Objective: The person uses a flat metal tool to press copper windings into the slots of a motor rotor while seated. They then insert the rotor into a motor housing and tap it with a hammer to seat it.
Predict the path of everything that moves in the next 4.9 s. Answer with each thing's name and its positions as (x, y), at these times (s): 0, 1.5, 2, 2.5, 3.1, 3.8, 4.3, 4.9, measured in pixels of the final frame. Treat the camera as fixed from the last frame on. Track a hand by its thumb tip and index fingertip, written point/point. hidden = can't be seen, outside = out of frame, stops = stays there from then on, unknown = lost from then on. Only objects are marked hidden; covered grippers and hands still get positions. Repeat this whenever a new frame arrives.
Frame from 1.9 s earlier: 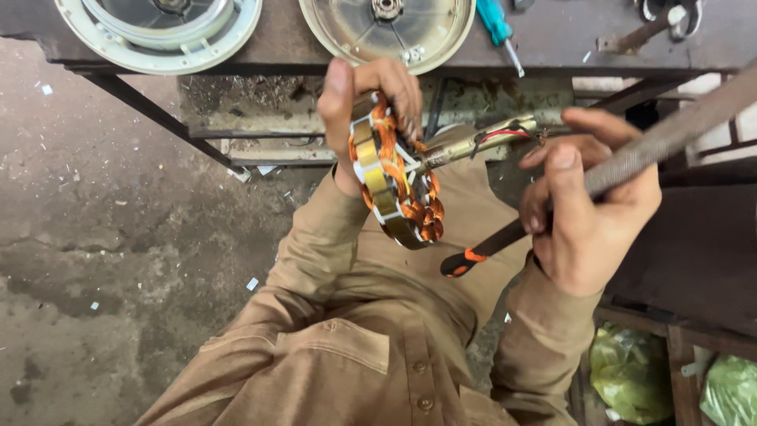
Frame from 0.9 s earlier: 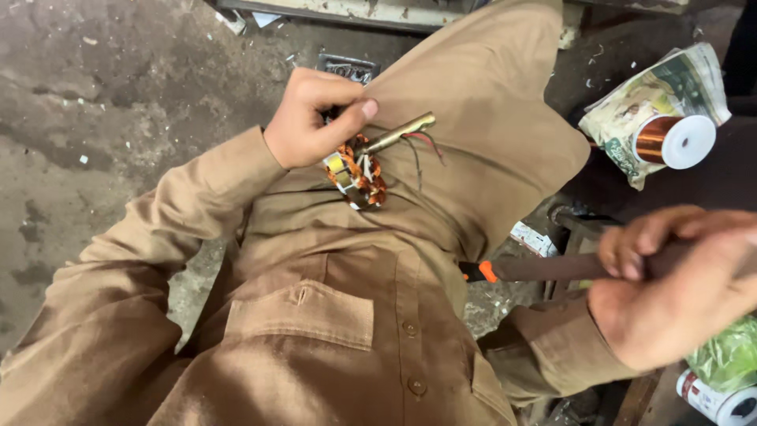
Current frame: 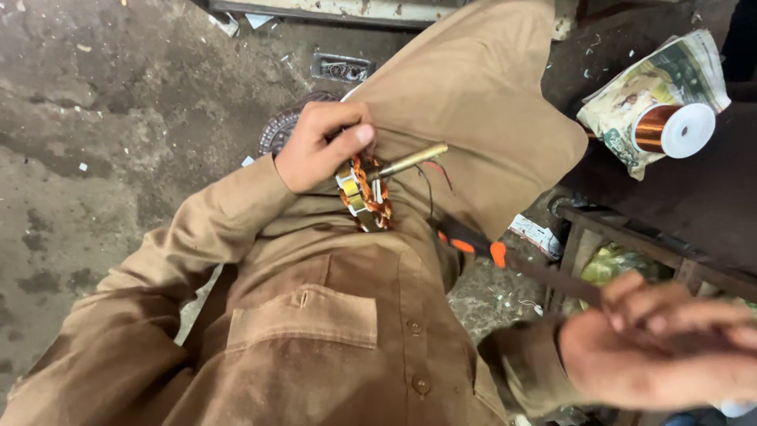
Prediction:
copper-wound motor rotor with brass shaft: (364, 187) (373, 174) (372, 173) (371, 174) (365, 174) (385, 142) (394, 155) (398, 157)
flat metal file with orange-black handle: (591, 296) (463, 235) (454, 227) (454, 227) (478, 229) (479, 190) (466, 205) (465, 192)
left hand: (366, 130)/(357, 146) (358, 129)/(348, 126) (353, 124)/(355, 91) (354, 128)/(361, 116) (351, 125)/(346, 142) (368, 57)/(375, 105) (388, 69)/(395, 116) (380, 78)/(390, 114)
right hand: outside/(715, 330) (469, 249)/(478, 240) (457, 243)/(468, 244) (459, 248)/(471, 251) (464, 239)/(470, 235) (472, 204)/(472, 201) (464, 205)/(464, 191) (467, 211)/(466, 190)

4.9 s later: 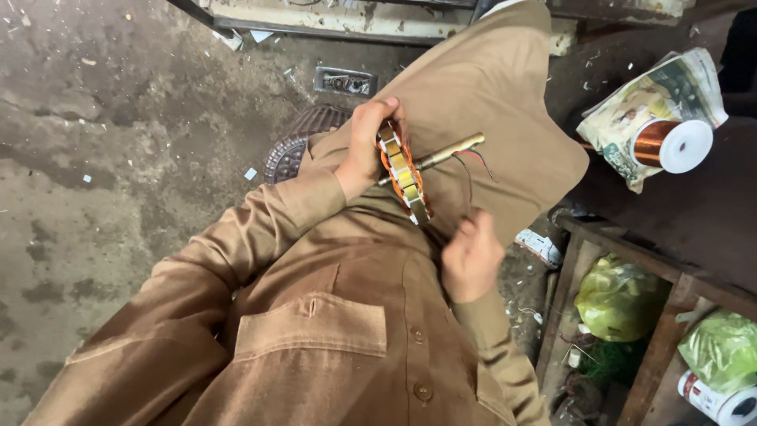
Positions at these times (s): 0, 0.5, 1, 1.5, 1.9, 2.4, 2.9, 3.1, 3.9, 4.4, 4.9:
copper-wound motor rotor with brass shaft: (403, 173) (405, 177) (409, 174) (413, 180) (410, 175) (410, 174) (405, 176) (398, 174) (416, 180) stops
flat metal file with orange-black handle: (467, 207) (473, 215) (467, 192) (466, 190) (442, 179) (443, 182) (449, 176) (476, 190) (454, 203) stops
left hand: (387, 98)/(396, 132) (396, 105)/(404, 143) (397, 104)/(404, 137) (399, 104)/(406, 137) (396, 102)/(405, 130) (397, 104)/(403, 136) (395, 104)/(402, 140) (383, 98)/(394, 133) (400, 107)/(409, 134) stops
right hand: (469, 225)/(468, 205) (469, 223)/(469, 212) (463, 196)/(466, 201) (463, 198)/(467, 199) (451, 197)/(454, 202) (449, 195)/(454, 201) (453, 189)/(453, 190) (469, 200)/(472, 189) (455, 222)/(462, 215) (455, 223)/(463, 222) (460, 222)/(467, 217)

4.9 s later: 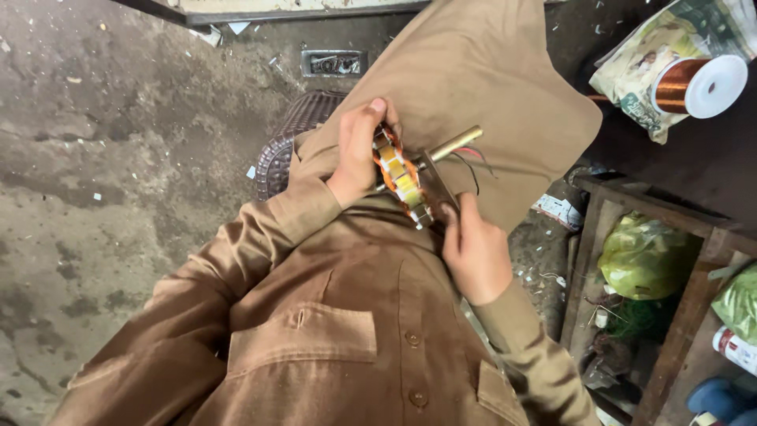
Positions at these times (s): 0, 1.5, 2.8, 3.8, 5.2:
copper-wound motor rotor with brass shaft: (401, 178) (413, 185) (422, 200) (406, 195) (407, 201)
flat metal file with orange-black handle: (444, 196) (455, 204) (453, 209) (438, 214) (461, 210)
left hand: (379, 107)/(393, 133) (391, 115)/(399, 140) (426, 156)/(410, 163) (396, 134)/(394, 159) (398, 146)/(394, 164)
right hand: (452, 217)/(459, 210) (458, 218)/(465, 215) (449, 228)/(458, 219) (444, 238)/(450, 234) (455, 222)/(464, 226)

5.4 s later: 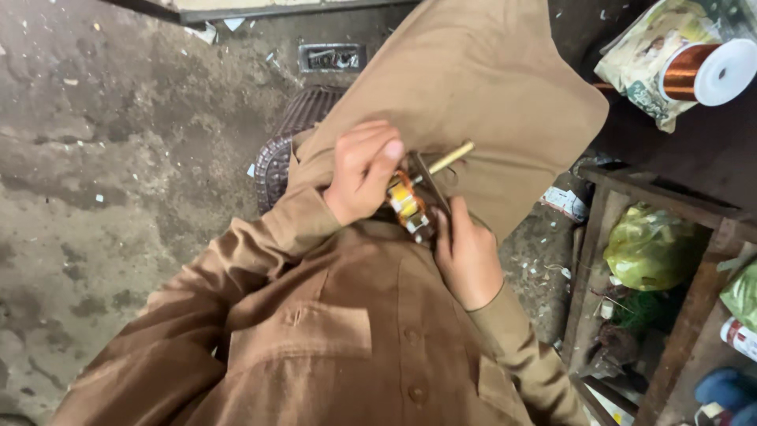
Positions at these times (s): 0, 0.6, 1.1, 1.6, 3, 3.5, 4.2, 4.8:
copper-wound motor rotor with brass shaft: (405, 199) (404, 194) (399, 197) (409, 201) (401, 204) (396, 195) (387, 178) (397, 197)
flat metal file with orange-black handle: (438, 201) (444, 206) (463, 217) (453, 215) (467, 218) (441, 204) (436, 187) (442, 197)
left hand: (398, 143)/(392, 162) (391, 137)/(390, 156) (388, 144)/(385, 158) (396, 148)/(390, 160) (398, 154)/(396, 159) (382, 139)/(384, 159) (348, 102)/(370, 137) (371, 132)/(382, 157)
right hand: (446, 219)/(454, 217) (447, 231)/(458, 222) (460, 226)/(467, 219) (454, 229)/(461, 225) (469, 231)/(468, 220) (452, 221)/(454, 216) (443, 200)/(445, 194) (446, 204)/(445, 204)

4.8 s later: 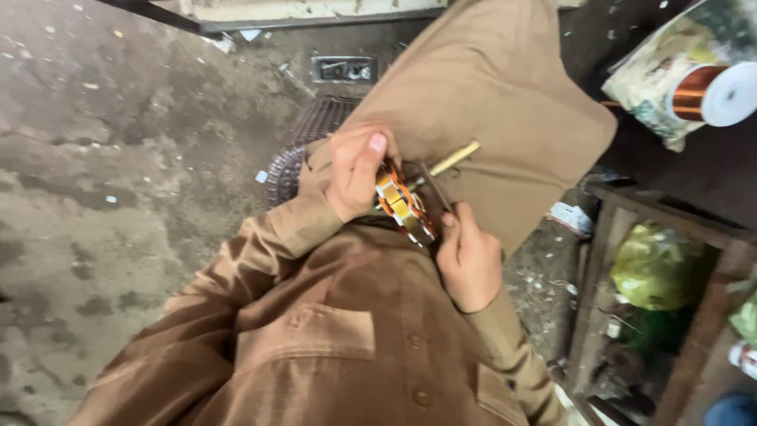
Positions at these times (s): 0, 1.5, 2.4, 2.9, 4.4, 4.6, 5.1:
copper-wound motor rotor with brass shaft: (400, 201) outside outside outside outside outside outside
flat metal file with orange-black handle: (444, 204) hidden hidden hidden (453, 258) (463, 257) (531, 290)

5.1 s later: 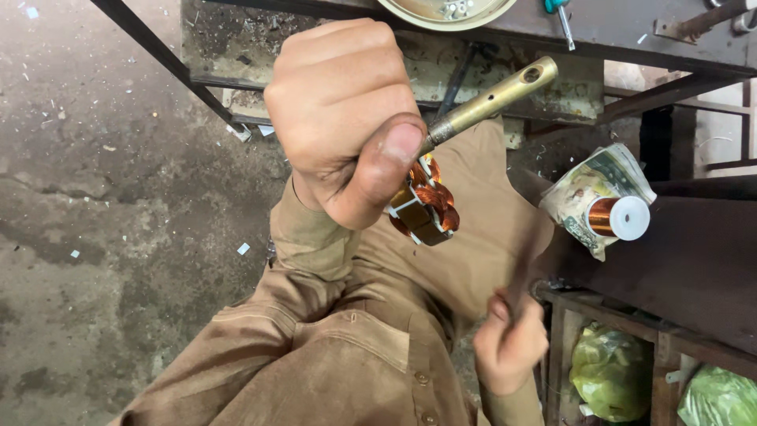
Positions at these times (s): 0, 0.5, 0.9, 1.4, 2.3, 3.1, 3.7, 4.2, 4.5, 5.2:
copper-wound motor rotor with brass shaft: (416, 187) (412, 197) (412, 203) (405, 196) (433, 200) (417, 171) (428, 159) (423, 210) (419, 199) (423, 222)
flat metal file with orange-black handle: (519, 282) (567, 326) (486, 267) (523, 300) (520, 276) (495, 232) (491, 236) (527, 257) (505, 255) (501, 263)
left hand: (421, 135)/(398, 124) (435, 155)/(409, 134) (428, 159)/(404, 139) (430, 141)/(415, 123) (448, 170)/(413, 141) (400, 85)/(399, 117) (425, 70)/(417, 101) (439, 232)/(422, 223) (424, 183)/(418, 172) (435, 193)/(423, 195)
right hand: (502, 305)/(506, 294) (519, 305)/(525, 291) (495, 298)/(499, 283) (507, 305)/(513, 282) (513, 297)/(511, 290) (498, 273)/(501, 264) (494, 261)/(497, 253) (508, 279)/(488, 288) (487, 271)/(483, 277) (478, 279)/(490, 274)

